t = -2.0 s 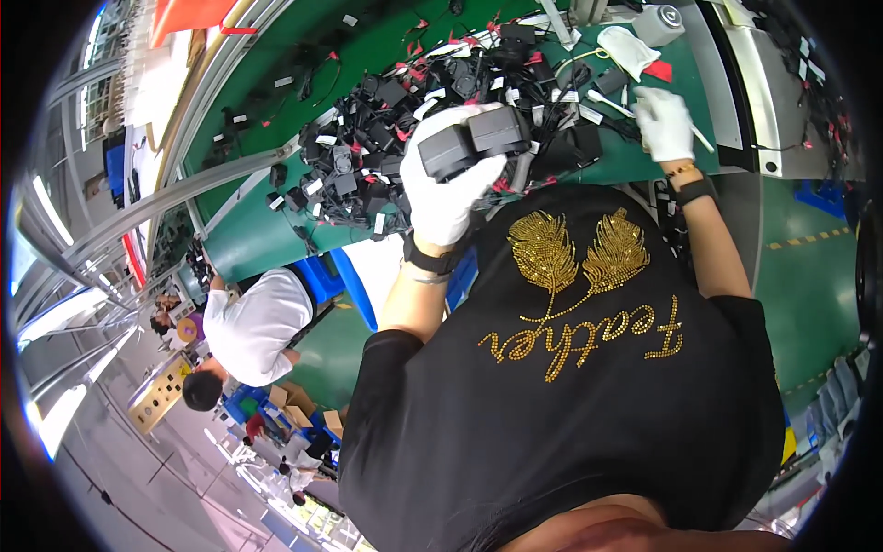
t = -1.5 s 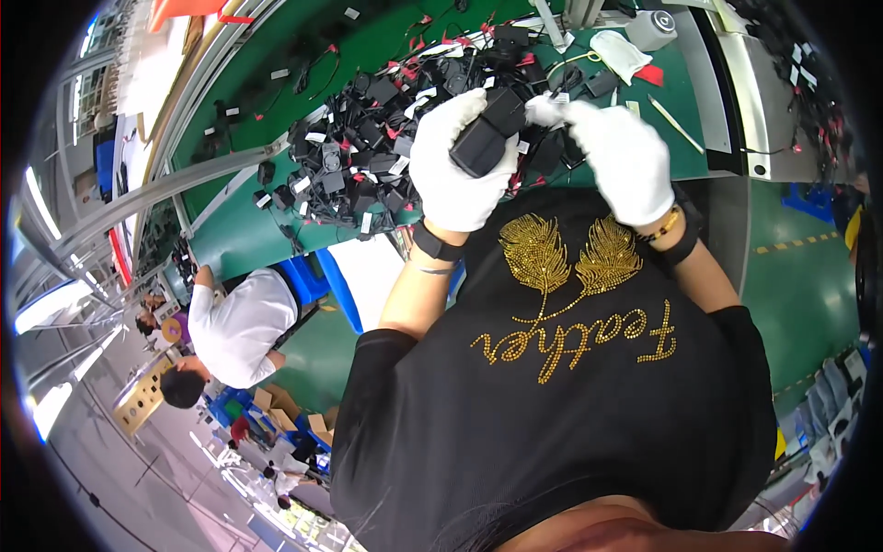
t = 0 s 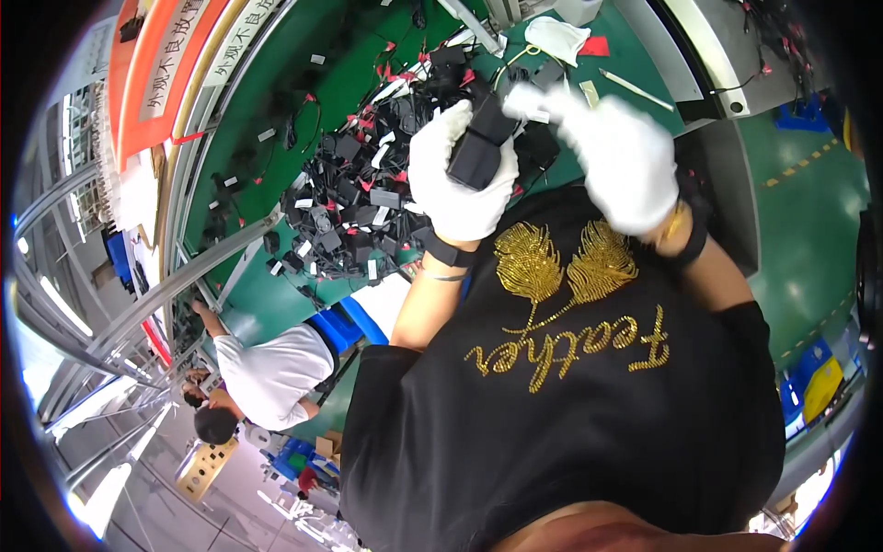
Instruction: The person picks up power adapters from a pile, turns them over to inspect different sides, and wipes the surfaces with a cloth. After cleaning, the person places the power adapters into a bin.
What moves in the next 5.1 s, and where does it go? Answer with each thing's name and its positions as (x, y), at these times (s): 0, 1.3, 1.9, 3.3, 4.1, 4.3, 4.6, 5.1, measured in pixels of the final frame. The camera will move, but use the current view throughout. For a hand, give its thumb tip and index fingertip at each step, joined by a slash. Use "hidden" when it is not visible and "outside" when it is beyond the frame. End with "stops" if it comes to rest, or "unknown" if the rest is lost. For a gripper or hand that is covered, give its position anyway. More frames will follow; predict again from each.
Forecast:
pair of black power adapters: (483, 139) (513, 141) (478, 130) (441, 118) hidden hidden hidden hidden
small white cleaning swab: (528, 102) (528, 70) (544, 64) (513, 66) hidden hidden hidden hidden
left hand: (505, 140)/(468, 110) (473, 135)/(509, 109) (499, 144)/(482, 109) (442, 124)/(422, 105) (427, 129)/(410, 110) (415, 104)/(389, 93) (371, 48)/(341, 48) (382, 19)/(367, 21)
right hand: (570, 141)/(542, 105) (566, 144)/(575, 130) (575, 73)/(565, 69) (487, 136)/(469, 68) unknown

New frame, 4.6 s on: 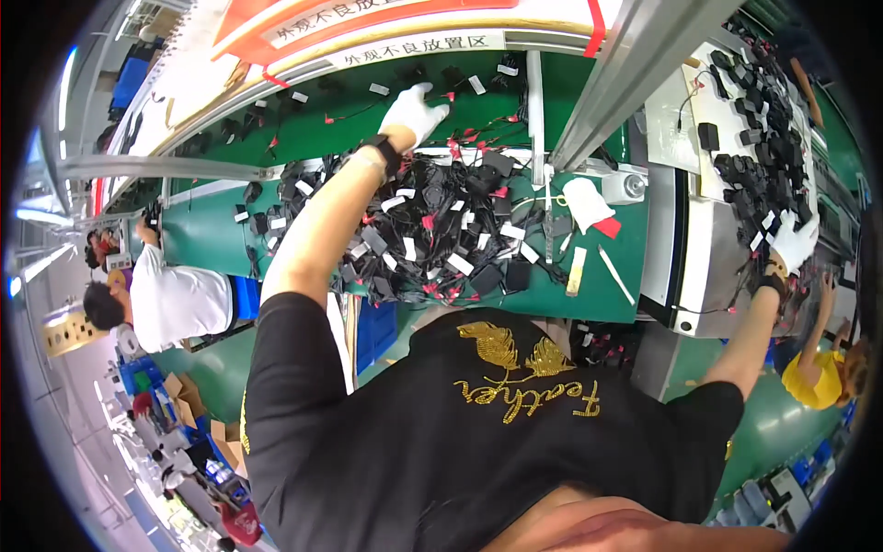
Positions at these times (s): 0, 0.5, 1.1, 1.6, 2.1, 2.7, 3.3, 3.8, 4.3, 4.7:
black power adapter: hidden hidden (340, 158) (359, 182) (413, 240) (427, 269) (422, 271) (436, 268) stops
black power adapter: hidden hidden hidden (427, 151) (470, 223) (494, 294) (453, 332) stops
left hand: (454, 106)/(433, 84) (477, 84)/(466, 75) (317, 146)/(343, 119) (324, 173)/(365, 141) (390, 226)/(421, 190) (401, 247)/(435, 225) (403, 256)/(421, 224) (406, 247)/(429, 221) (411, 264)/(426, 225) (406, 257)/(421, 220)
right hand: (795, 220)/(815, 219) (516, 113)/(529, 87) (478, 70)/(485, 61) (453, 157)/(410, 160) (434, 255)/(500, 154) (452, 287)/(458, 248) (440, 312)/(439, 295) (439, 314)/(447, 293) stops

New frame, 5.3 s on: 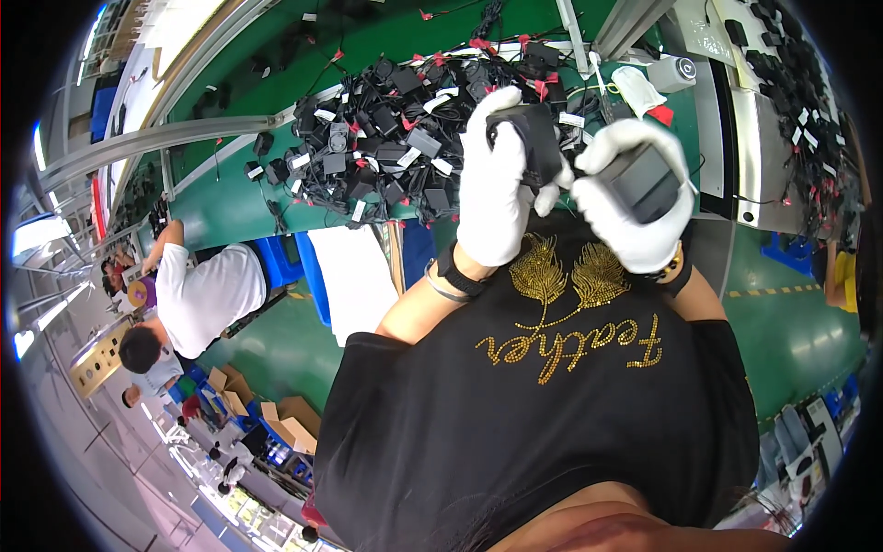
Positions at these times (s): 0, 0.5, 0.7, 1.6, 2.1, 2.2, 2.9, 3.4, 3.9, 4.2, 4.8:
black power adapter: (530, 142) (506, 164) (498, 137) (572, 63) (590, 36) (591, 34) (656, 41) (638, 88) (669, 125) (677, 118) (695, 103)
black power adapter: (640, 182) (574, 138) (558, 139) (606, 68) (652, 45) (657, 45) (716, 71) (679, 103) (682, 133) (639, 137) (712, 153)
left hand: (502, 128)/(505, 91) (485, 121)/(513, 128) (467, 122)/(483, 95) (549, 65)/(554, 39) (510, 21)/(492, 12) (495, 28)/(479, 22) (500, 79)/(485, 36) (675, 145)/(643, 40) (687, 152)/(680, 93) (664, 103)/(656, 107) (577, 55)/(594, 56)
right hand: (579, 203)/(610, 141) (556, 160)/(574, 87) (558, 157)/(558, 91) (613, 70)/(581, 50) (694, 45)/outside (704, 44)/outside (776, 87)/outside (718, 107)/(664, 56) (707, 172)/(684, 91) (650, 149)/(658, 99) (750, 169)/(695, 103)

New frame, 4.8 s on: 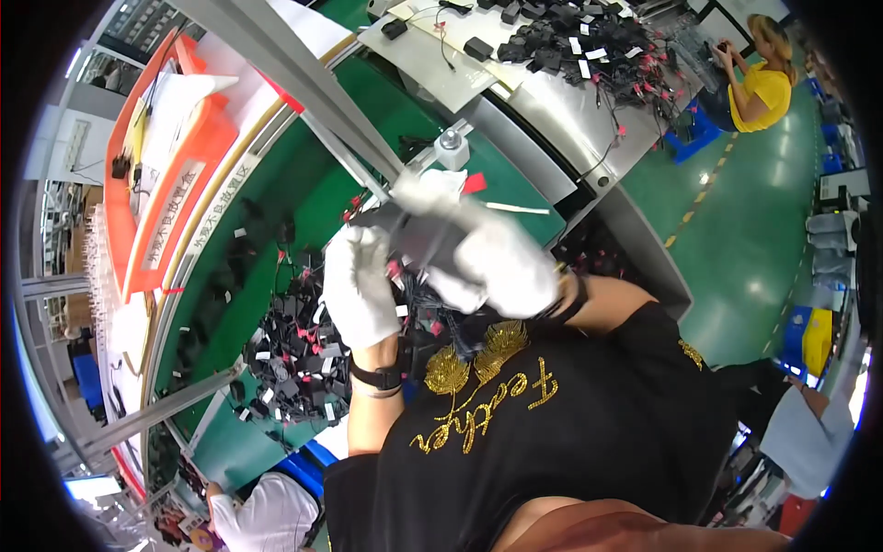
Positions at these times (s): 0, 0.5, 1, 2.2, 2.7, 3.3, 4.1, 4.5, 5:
black power adapter: hidden hidden hidden (279, 324) (333, 321) (349, 311) (360, 319) (369, 318) (335, 317)
black power adapter: hidden hidden hidden (297, 270) (356, 290) (344, 286) (355, 283) (367, 280) (346, 282)
left hand: (339, 245)/(353, 231) (347, 307)/(364, 302) (294, 242)/(276, 241) (287, 328)/(268, 300) (309, 315)/(318, 296) (377, 305)/(335, 294) (383, 310)/(339, 296) (388, 303)/(344, 293) (368, 309)/(342, 293)
right hand: (461, 224)/(407, 214) outside (560, 10)/outside (295, 272)/(282, 244) (361, 319)/(335, 275) (352, 286)/(338, 272) (358, 286)/(341, 268) (368, 249)/(349, 261) (359, 281)/(336, 265)

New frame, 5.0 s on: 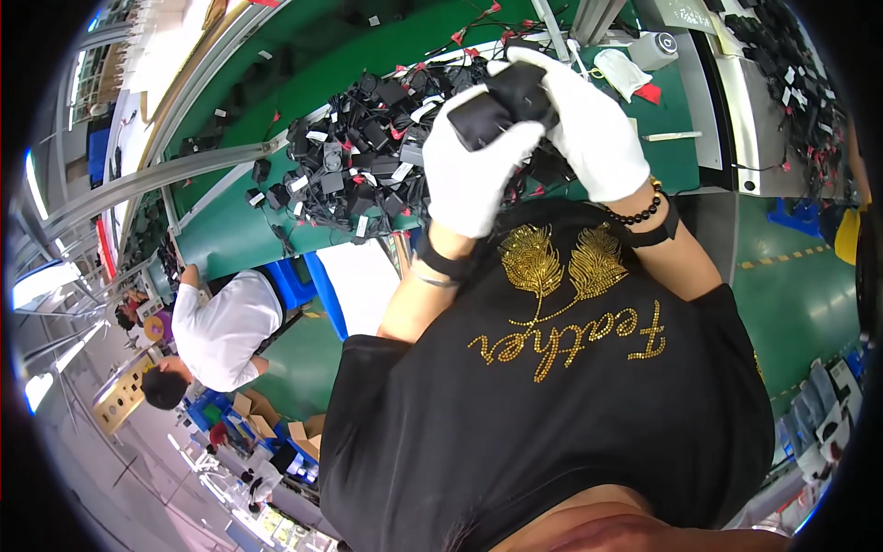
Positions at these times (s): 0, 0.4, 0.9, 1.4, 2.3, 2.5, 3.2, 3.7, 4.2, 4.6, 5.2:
black power adapter: (479, 121) (467, 118) (500, 103) (587, 42) (535, 46) (536, 60) (538, 114) (517, 152) (519, 142) (528, 139) (526, 155)
black power adapter: (521, 91) (505, 84) (516, 61) (640, 53) (582, 52) (547, 60) (584, 97) (543, 121) (539, 105) (548, 97) (551, 113)
plastic solvent dispenser bottle: (653, 50) (653, 50) (653, 50) (653, 50) (653, 50) (653, 50) (653, 50) (653, 51) (679, 53) (648, 50) (656, 50)
left hand: (532, 134)/(502, 100) (481, 109)/(501, 83) (448, 65)/(509, 48) outside (448, 78)/(463, 60) (548, 63)/(535, 15) (555, 81)/(551, 47) (524, 107)/(534, 99) (517, 95)/(518, 83) (536, 81)/(522, 66) (537, 95)/(529, 84)
right hand: (541, 99)/(519, 65) (543, 119)/(524, 53) (508, 147)/(540, 47) (680, 50)/(594, 17) (628, 47)/(551, 39) (588, 67)/(528, 57) (607, 80)/(556, 79) (641, 61)/(670, 39) (681, 57)/(703, 52) (642, 73)/(647, 41) (580, 156)/(565, 124)

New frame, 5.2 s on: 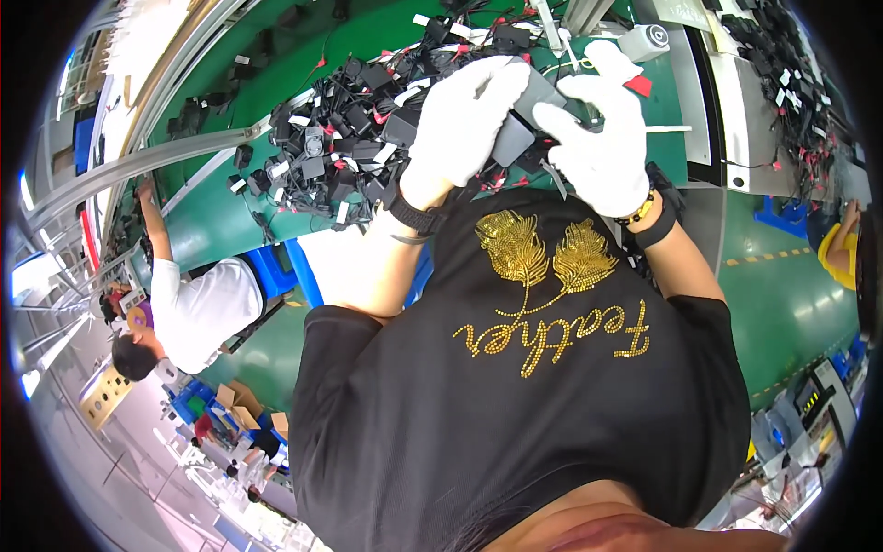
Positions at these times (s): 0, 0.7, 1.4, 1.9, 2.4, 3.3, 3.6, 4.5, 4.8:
black power adapter: (509, 139) (526, 139) (544, 127) (634, 73) hidden hidden hidden hidden hidden
black power adapter: (537, 97) (551, 96) (571, 89) (665, 106) hidden hidden hidden hidden hidden
black power adapter: hidden hidden hidden hidden hidden outside (254, 123) (341, 123) (348, 112)
left hand: (522, 78)/(514, 68) (539, 73)/(528, 64) (554, 66)/(540, 54) (678, 129)/outside (414, 96)/(398, 76) outside (212, 142)/(262, 71) (307, 135)/(325, 97) (296, 126)/(325, 74)
right hand: (565, 142)/(550, 108) (554, 160)/(546, 125) (576, 153)/(573, 122) (626, 138)/(590, 98) unknown

